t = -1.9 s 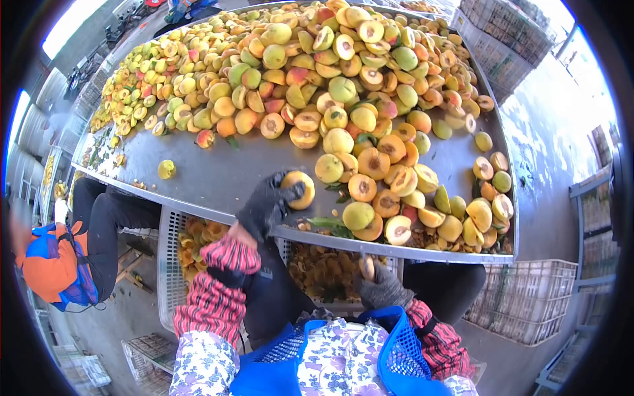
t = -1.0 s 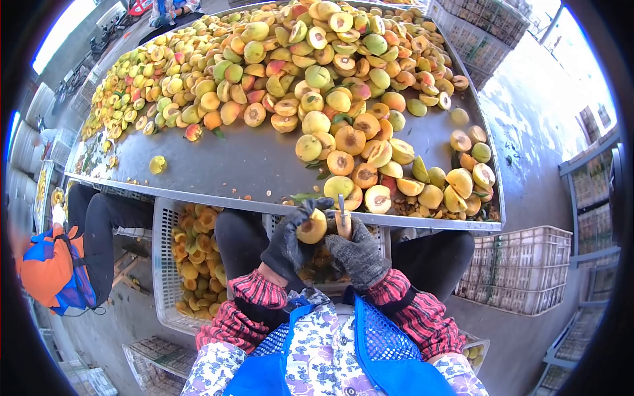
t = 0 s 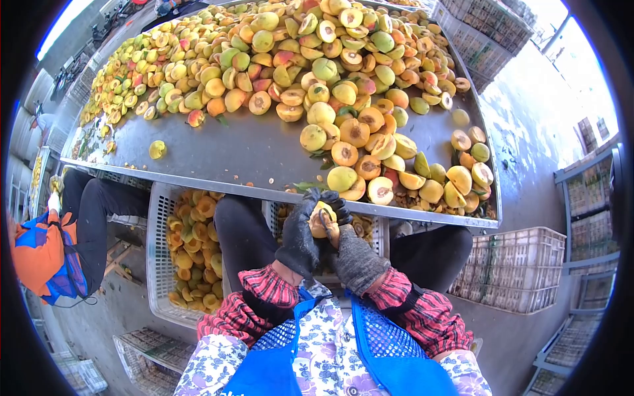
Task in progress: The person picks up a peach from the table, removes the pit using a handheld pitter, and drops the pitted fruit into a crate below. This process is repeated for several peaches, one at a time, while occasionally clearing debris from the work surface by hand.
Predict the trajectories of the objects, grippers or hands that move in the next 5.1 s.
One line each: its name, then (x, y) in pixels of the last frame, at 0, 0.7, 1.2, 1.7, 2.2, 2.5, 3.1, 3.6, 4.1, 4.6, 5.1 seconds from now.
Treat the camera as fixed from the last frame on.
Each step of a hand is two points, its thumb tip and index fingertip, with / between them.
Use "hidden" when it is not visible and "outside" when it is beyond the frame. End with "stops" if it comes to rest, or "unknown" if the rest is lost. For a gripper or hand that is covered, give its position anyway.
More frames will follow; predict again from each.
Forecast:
wooden-handled peach pitter: (331, 229) (326, 239) (323, 244) (319, 241) (334, 252) (341, 257) (355, 234) (358, 206) (353, 207) (366, 234) (337, 236)
yellow peach half: (322, 220) (316, 231) (315, 235) (323, 230) hidden hidden hidden hidden hidden hidden hidden
yellow peach half with leaf: (313, 138) (313, 138) (313, 138) (313, 138) (313, 138) (316, 138) (302, 182) (335, 225) (332, 234) (310, 221) (322, 227)
left hand: (310, 196)/(328, 195) (324, 225)/(327, 211) (316, 215)/(333, 218) (310, 219)/(318, 216) (194, 201)/(185, 195) (314, 128)/(292, 127) (316, 179)/(315, 157) (344, 230)/(350, 201) (342, 219)/(345, 210) (300, 195)/(318, 194) (313, 208)/(330, 202)
right hand: (325, 254)/(331, 232) (321, 265)/(330, 249) (324, 277)/(321, 268) (320, 267)/(314, 265) (339, 275)/(344, 267) (342, 265)/(341, 259) (349, 254)/(355, 244) (341, 225)/(349, 218) (339, 226)/(341, 218) (355, 254)/(367, 242) (336, 257)/(340, 236)

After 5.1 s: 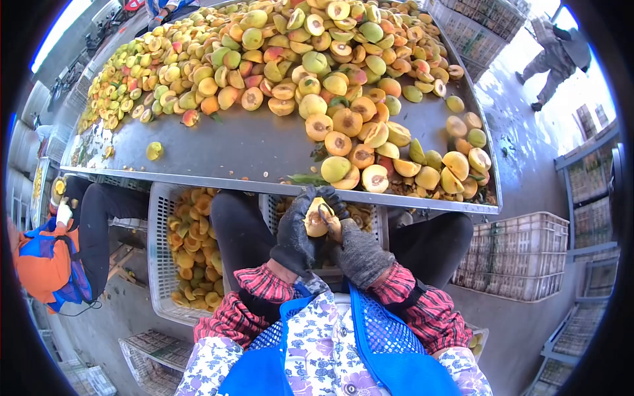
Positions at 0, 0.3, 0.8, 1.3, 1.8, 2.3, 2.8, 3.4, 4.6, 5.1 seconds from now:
wooden-handled peach pitter: (332, 225) (328, 226) (324, 237) (320, 243) (319, 244) (346, 244) (341, 246) (365, 227) (335, 226) (331, 232)
yellow peach half with leaf: (317, 218) (318, 221) (317, 229) (316, 233) (318, 235) hidden hidden hidden hidden hidden
yellow-green peach half: (336, 168) (336, 168) (336, 168) (336, 168) (336, 168) (336, 168) (336, 168) (317, 172) (330, 214) (327, 219)
left hand: (306, 198)/(323, 191) (311, 202)/(323, 197) (318, 217)/(328, 211) (317, 217)/(328, 216) (315, 220)/(325, 217) (291, 203)/(294, 202) (289, 166)/(285, 152) (321, 156)/(337, 150) (334, 208)/(339, 195) (325, 216)/(329, 203)
right hand: (332, 247)/(335, 225) (326, 251)/(332, 233) (318, 264)/(328, 247) (325, 274)/(319, 268) (320, 272)/(321, 268) (346, 260)/(351, 258) (343, 262)/(348, 254) (357, 248)/(357, 240) (331, 249)/(339, 234) (328, 253)/(334, 238)

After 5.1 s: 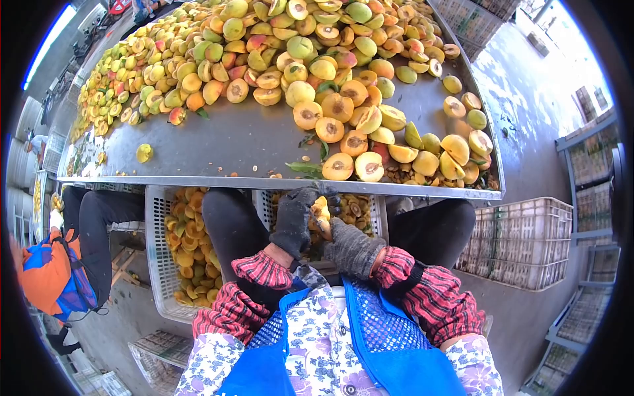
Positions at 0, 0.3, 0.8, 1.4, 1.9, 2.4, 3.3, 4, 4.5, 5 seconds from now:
wooden-handled peach pitter: (324, 226) (321, 229) (318, 227) (333, 242) (360, 226) (373, 209) (340, 213) (330, 218) (326, 219) (324, 221)
orange peach half: (338, 167) (338, 167) (338, 167) (338, 167) (339, 166) (323, 156) (330, 202) (326, 207) stops
left hand: (317, 209)/(321, 196) (321, 214)/(325, 198) (318, 202)/(321, 192) (239, 171)/(235, 159) (336, 168)/(335, 152) (323, 143)/(342, 138) (313, 175)/(337, 176) (325, 203)/(321, 189) (318, 203)/(320, 192) (318, 203)/(318, 191)
right hand: (322, 248)/(328, 232) (320, 252)/(322, 242) (321, 263)/(318, 255) (335, 260)/(339, 250) (357, 247)/(358, 237) (361, 229)/(363, 220) (330, 235)/(342, 222) (326, 242)/(337, 228) (325, 246)/(335, 228) (321, 244)/(330, 230)

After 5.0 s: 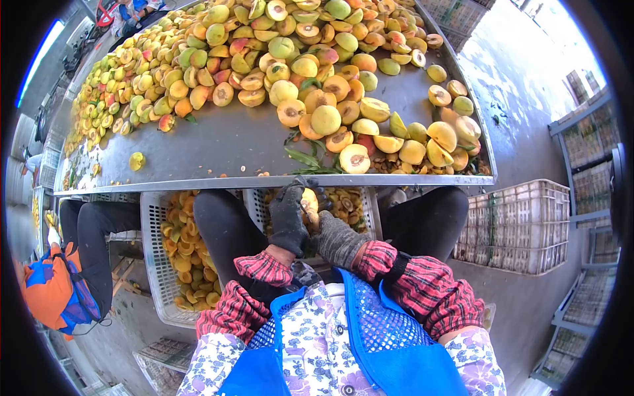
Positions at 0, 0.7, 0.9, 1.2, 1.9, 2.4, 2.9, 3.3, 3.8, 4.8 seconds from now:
wooden-handled peach pitter: (312, 216) (312, 225) (309, 228) (308, 226) (310, 228) (311, 227) (325, 234) (319, 232) (332, 224) (310, 174)
orange peach half: (309, 204) (306, 212) (307, 213) (306, 210) (308, 210) (310, 210) (255, 214) hidden hidden hidden
left hand: (305, 198)/(305, 186) (312, 213)/(312, 199) (294, 196)/(309, 196) (291, 192)/(313, 192) (299, 194)/(313, 189) (302, 195)/(311, 191) (234, 187)/(259, 186) (159, 201)/(156, 198) (307, 108)/(293, 93) (289, 184)/(296, 169)
right hand: (311, 238)/(319, 224) (321, 257)/(319, 249) (314, 264)/(309, 253) (307, 246)/(303, 245) (307, 255)/(304, 251) (306, 254)/(305, 248) (327, 259)/(325, 258) (319, 247)/(323, 241) (330, 241)/(337, 235) (304, 195)/(304, 180)

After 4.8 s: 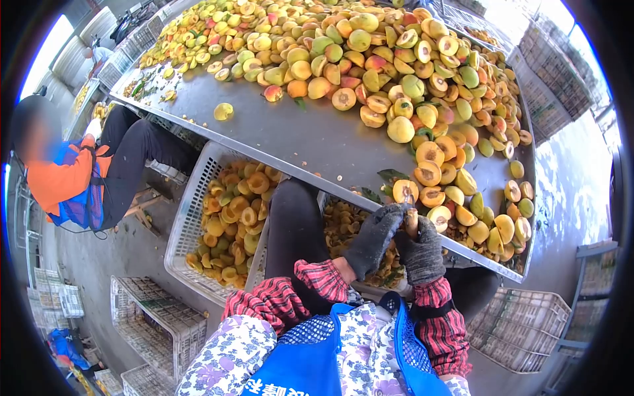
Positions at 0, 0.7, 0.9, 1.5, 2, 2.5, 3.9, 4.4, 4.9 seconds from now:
wooden-handled peach pitter: (411, 218) (397, 239) (394, 239) (389, 251) (380, 254) (381, 254) (419, 253) (426, 244) (417, 248)
yellow-orange peach half: hidden (390, 229) (392, 231) (378, 239) (369, 243) (380, 239) hidden hidden hidden
orange peach half: (405, 192) (405, 192) (405, 192) (405, 192) (405, 192) (405, 192) (402, 192) (395, 224) (395, 230)
left hand: (399, 220)/(406, 209) (393, 212)/(404, 210) (393, 216)/(404, 211) (385, 239)/(394, 224) (371, 236)/(376, 230) (382, 218)/(397, 228) (420, 200)/(428, 181) (413, 224)/(419, 208) (424, 241)/(428, 222)
right hand: (398, 232)/(403, 220) (390, 258)/(399, 250) (387, 260)/(398, 250) (373, 275)/(384, 258) (374, 284)/(370, 274) (377, 280)/(374, 278) (417, 266)/(422, 261) (414, 259)/(414, 248) (405, 264)/(411, 257)

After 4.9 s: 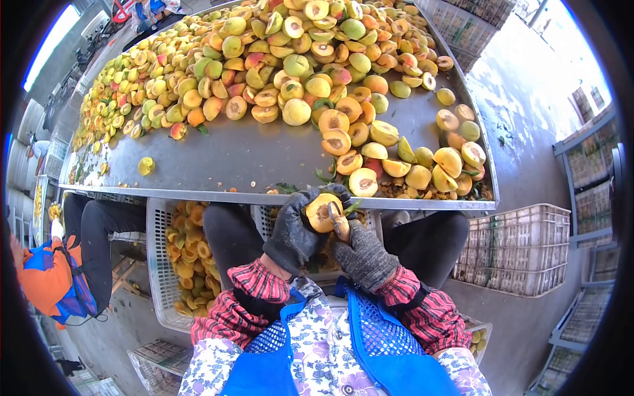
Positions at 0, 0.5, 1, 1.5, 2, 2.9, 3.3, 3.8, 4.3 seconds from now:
wooden-handled peach pitter: (340, 224) (331, 228) (326, 243) (335, 259) (333, 254) (331, 211) (331, 206) (312, 254) (322, 232)
orange peach half: (323, 212) (325, 216) (330, 224) (229, 222) hidden hidden hidden hidden hidden
pale yellow peach half: (296, 112) (296, 112) (296, 112) (296, 112) (302, 112) (299, 208) (306, 226) (297, 220) (304, 229)
left hand: (336, 216)/(335, 195) (315, 197)/(336, 196) (330, 215)/(334, 205) (227, 210)/(226, 199) (302, 116)/(306, 95) (297, 201)/(305, 186) (310, 228)/(311, 204) (297, 217)/(300, 204) (291, 221)/(304, 206)
right hand: (331, 245)/(339, 235) (323, 252)/(333, 237) (322, 272)/(317, 265) (334, 267)/(341, 263) (325, 253)/(337, 259) (326, 232)/(333, 211) (319, 229)/(327, 204) (311, 273)/(313, 256) (319, 253)/(329, 239)

